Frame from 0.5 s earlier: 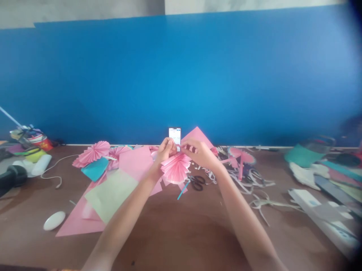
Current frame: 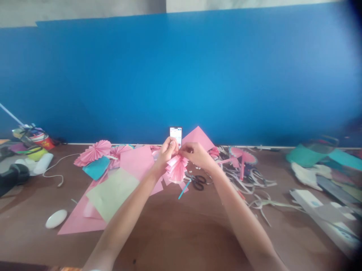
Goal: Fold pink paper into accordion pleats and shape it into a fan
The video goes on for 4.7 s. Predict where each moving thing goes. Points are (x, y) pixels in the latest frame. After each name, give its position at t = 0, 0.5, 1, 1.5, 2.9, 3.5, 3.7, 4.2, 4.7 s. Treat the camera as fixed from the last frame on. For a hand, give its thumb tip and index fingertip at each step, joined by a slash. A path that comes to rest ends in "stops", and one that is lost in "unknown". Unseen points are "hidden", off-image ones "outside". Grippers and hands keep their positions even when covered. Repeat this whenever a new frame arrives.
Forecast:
pink pleated paper fan: (176, 167) (179, 167) (177, 164) (177, 162) (175, 147) (176, 150) (176, 152) (173, 158) (175, 160)
left hand: (175, 141)/(176, 148) (172, 141)/(173, 147) (171, 139)/(172, 145) (172, 140)/(172, 145) (163, 139)/(161, 144) (166, 144)/(164, 147) (165, 145)/(164, 148) (171, 148)/(170, 149) (173, 147)/(173, 150)
right hand: (181, 153)/(180, 155) (178, 156)/(178, 158) (185, 147)/(187, 151) (200, 134)/(198, 140) (206, 134)/(208, 137) (204, 135)/(207, 139) (203, 139)/(207, 141) (194, 144)/(196, 146) unknown

